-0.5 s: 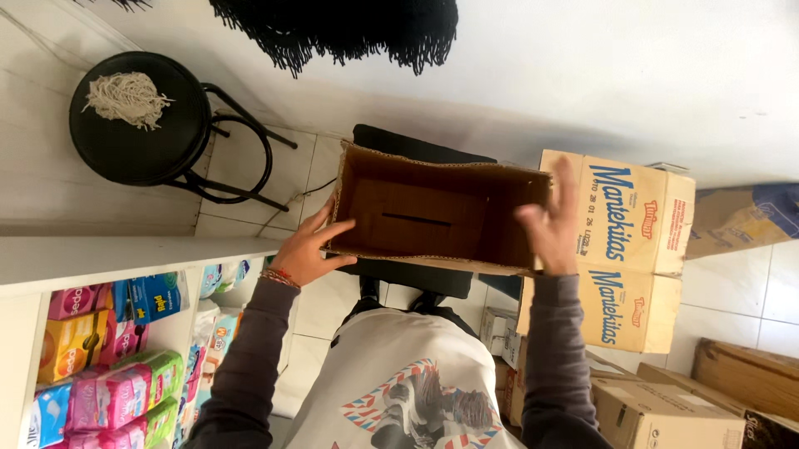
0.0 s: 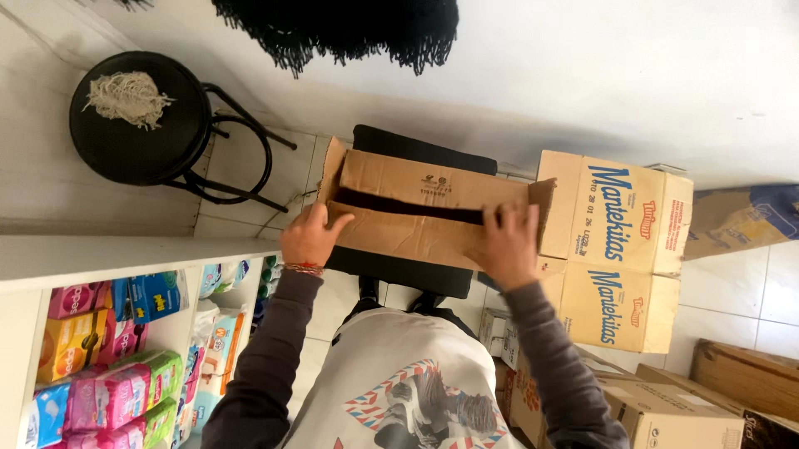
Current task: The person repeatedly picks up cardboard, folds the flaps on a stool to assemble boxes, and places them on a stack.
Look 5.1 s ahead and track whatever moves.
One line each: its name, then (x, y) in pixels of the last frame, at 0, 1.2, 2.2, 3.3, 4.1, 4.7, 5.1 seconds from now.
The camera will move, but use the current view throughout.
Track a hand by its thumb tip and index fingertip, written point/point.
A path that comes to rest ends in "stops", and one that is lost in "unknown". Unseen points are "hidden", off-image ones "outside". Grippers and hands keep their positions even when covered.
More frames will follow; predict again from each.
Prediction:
brown Billiken cardboard box: (432, 212) (429, 209) (425, 211) (420, 232) (416, 233) (413, 235) (443, 229)
left hand: (355, 219)/(322, 226) (456, 217)/(422, 166) (454, 204)/(415, 181) (365, 207)/(351, 192) (373, 212)/(378, 157) (356, 162)/(344, 182) (340, 161)/(361, 164)
right hand: (463, 250)/(484, 202) (518, 240)/(532, 209) (468, 227)/(466, 209) (398, 250)/(421, 265) (383, 255)/(403, 225) (486, 238)/(512, 239) (569, 302)/(533, 286)

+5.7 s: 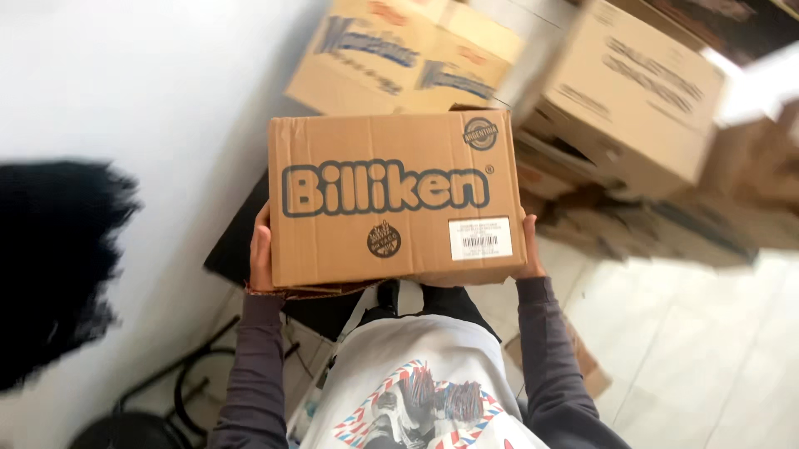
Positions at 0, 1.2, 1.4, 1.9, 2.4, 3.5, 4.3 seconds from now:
brown Billiken cardboard box: (395, 200) (758, 428) outside outside outside outside (679, 262)
left hand: (259, 223)/(276, 193) (728, 367)/(718, 325) (785, 378)/(767, 331) outside outside outside/(780, 300) (663, 294)/(639, 300)
right hand: (532, 205)/(495, 195) outside outside outside outside outside (715, 248)/(704, 232)

